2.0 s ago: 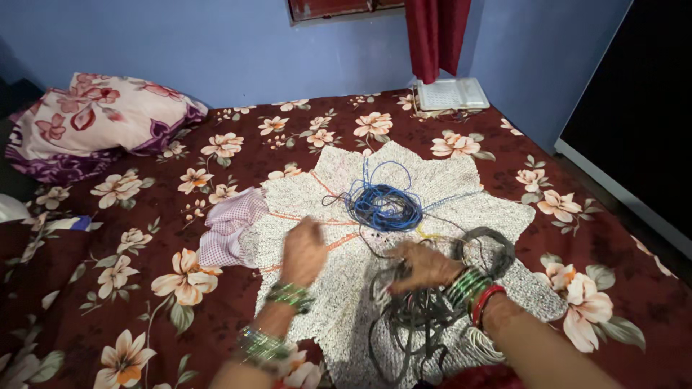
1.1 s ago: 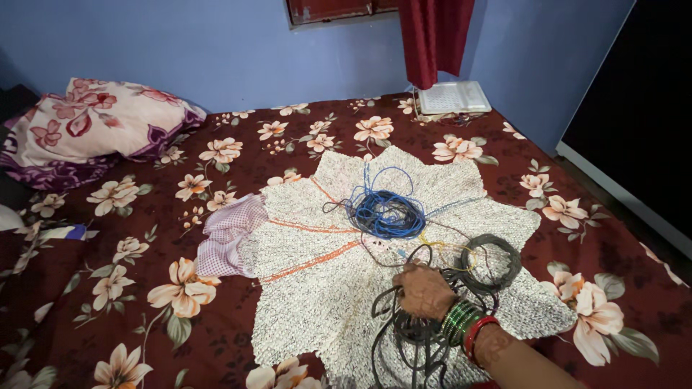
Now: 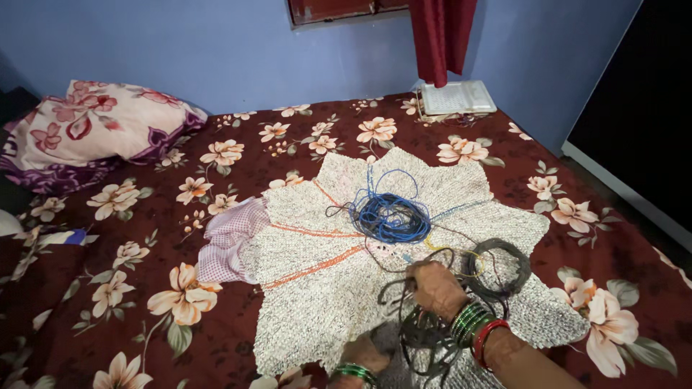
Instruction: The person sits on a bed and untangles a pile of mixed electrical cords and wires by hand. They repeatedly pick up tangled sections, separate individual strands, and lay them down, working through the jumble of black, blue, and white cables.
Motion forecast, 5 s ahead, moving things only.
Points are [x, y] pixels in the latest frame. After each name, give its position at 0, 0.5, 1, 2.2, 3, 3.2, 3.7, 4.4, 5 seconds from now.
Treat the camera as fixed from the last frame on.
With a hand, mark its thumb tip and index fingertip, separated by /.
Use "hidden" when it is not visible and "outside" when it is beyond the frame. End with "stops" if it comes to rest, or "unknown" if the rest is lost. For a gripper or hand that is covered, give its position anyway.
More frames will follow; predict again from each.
tangled black cable: [427, 324] [422, 281] [408, 272] [428, 299] [423, 328] [421, 327] [419, 328] [419, 326] [427, 365]
left hand: [390, 358]/[363, 345] [355, 235]/[361, 241] [317, 223]/[324, 227] [416, 259]/[412, 242] [395, 310]/[385, 298] [394, 320]/[385, 310] [380, 332]/[368, 319] [381, 307]/[364, 291] [460, 203]/[466, 212]
right hand: [416, 284]/[411, 281] [438, 215]/[440, 213] [435, 240]/[432, 230] [544, 168]/[516, 165] [428, 231]/[435, 225] [416, 243]/[419, 217] [407, 272]/[403, 230] [424, 179]/[425, 165] [489, 111]/[503, 84]

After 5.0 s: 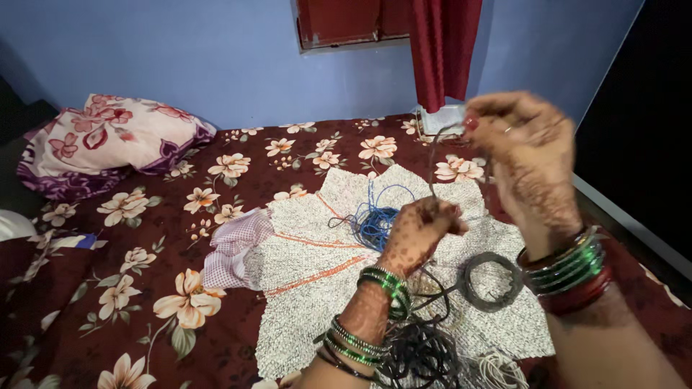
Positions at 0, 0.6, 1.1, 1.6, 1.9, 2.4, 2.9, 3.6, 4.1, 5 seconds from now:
tangled black cable: [419, 344] [419, 357] [426, 363] [421, 364] [433, 364] [428, 359] [436, 362] [424, 364] [405, 353] [422, 362]
left hand: [451, 207]/[457, 216] [417, 172]/[426, 175] [440, 158]/[449, 158] [456, 191]/[454, 198] [497, 280]/[503, 284] [449, 246]/[461, 243] [445, 211]/[455, 204] [424, 222]/[431, 216] [409, 242]/[423, 237] [450, 236]/[449, 226]
right hand: [471, 126]/[481, 105] [583, 112]/[591, 108] [507, 176]/[515, 175] [479, 206]/[472, 193] [486, 189]/[483, 173] [483, 213]/[482, 206] [465, 250]/[452, 245] [499, 249]/[492, 243] [536, 221]/[532, 234] [510, 225]/[475, 231]

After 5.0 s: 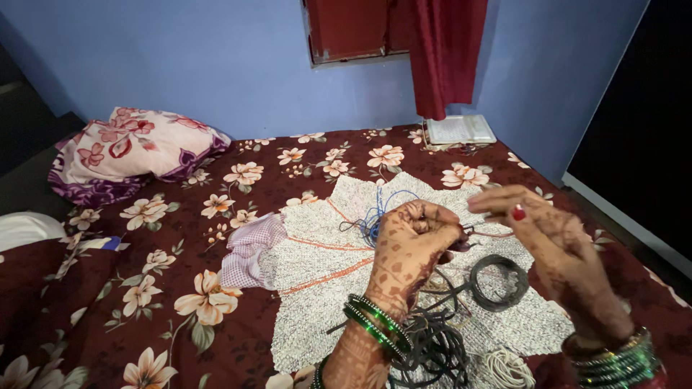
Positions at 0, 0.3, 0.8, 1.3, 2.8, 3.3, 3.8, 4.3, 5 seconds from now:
tangled black cable: [430, 346] [430, 347] [431, 347] [440, 342] [438, 340] [437, 340] [440, 336] [442, 336] [436, 340]
left hand: [456, 230]/[455, 222] [451, 217]/[452, 209] [459, 211]/[466, 201] [460, 202]/[457, 199] [438, 215]/[440, 212] [452, 234]/[458, 231] [447, 223]/[449, 221] [435, 225]/[431, 220] [427, 222]/[433, 224]
right hand: [510, 218]/[478, 224] [538, 223]/[499, 240] [481, 212]/[480, 203] [477, 209]/[478, 199] [463, 231]/[453, 219] [471, 223]/[467, 206] [462, 226]/[463, 224] [473, 234]/[473, 232] [461, 234]/[453, 220]

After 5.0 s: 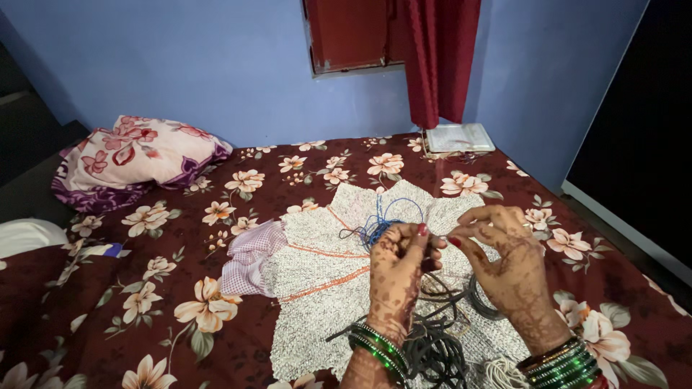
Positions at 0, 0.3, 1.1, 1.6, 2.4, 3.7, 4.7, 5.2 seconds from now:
left hand: [424, 233]/[431, 234] [432, 243]/[430, 249] [440, 251]/[442, 251] [437, 261]/[437, 261] [419, 258]/[421, 254] [447, 226]/[449, 234] [439, 220]/[441, 236] [429, 226]/[434, 226]
right hand: [458, 244]/[450, 230] [461, 241]/[455, 233] [462, 244]/[457, 241] [467, 251]/[466, 240] [458, 259]/[449, 250] [472, 223]/[470, 222] [460, 224]/[449, 216] [465, 221]/[472, 217]

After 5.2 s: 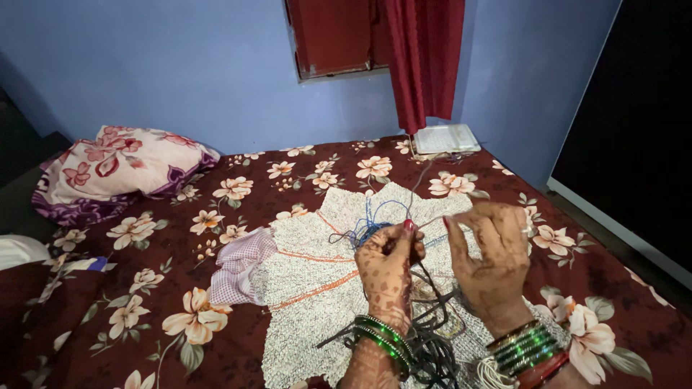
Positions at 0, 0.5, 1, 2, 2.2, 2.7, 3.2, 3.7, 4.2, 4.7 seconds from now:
left hand: [411, 226]/[416, 227] [414, 223]/[417, 226] [419, 221]/[422, 221] [416, 228]/[420, 231] [420, 230]/[420, 230] [423, 240]/[430, 242] [393, 230]/[398, 236] [426, 241]/[431, 250] [416, 238]/[423, 245] [423, 244]/[430, 257]
right hand: [446, 221]/[452, 217] [438, 220]/[436, 231] [431, 219]/[431, 217] [432, 220]/[448, 222] [432, 223]/[432, 233] [428, 228]/[431, 226] [438, 256]/[430, 250] [440, 231]/[444, 222] [434, 242]/[431, 246] [434, 235]/[432, 234]

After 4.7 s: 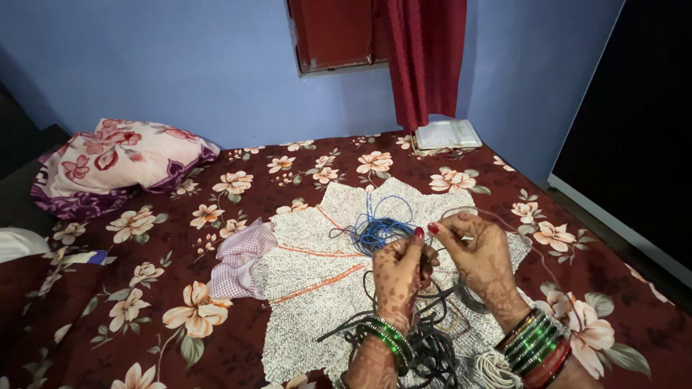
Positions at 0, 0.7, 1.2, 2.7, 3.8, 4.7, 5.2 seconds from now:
left hand: [423, 239]/[430, 252] [416, 234]/[420, 241] [400, 223]/[403, 221] [397, 231]/[407, 236] [410, 228]/[416, 239] [404, 233]/[409, 236] [378, 224]/[387, 230]
right hand: [435, 231]/[432, 230] [434, 236]/[430, 225] [424, 235]/[421, 230] [438, 223]/[432, 215] [421, 215]/[415, 225] [420, 224]/[429, 218] [439, 227]/[436, 230]

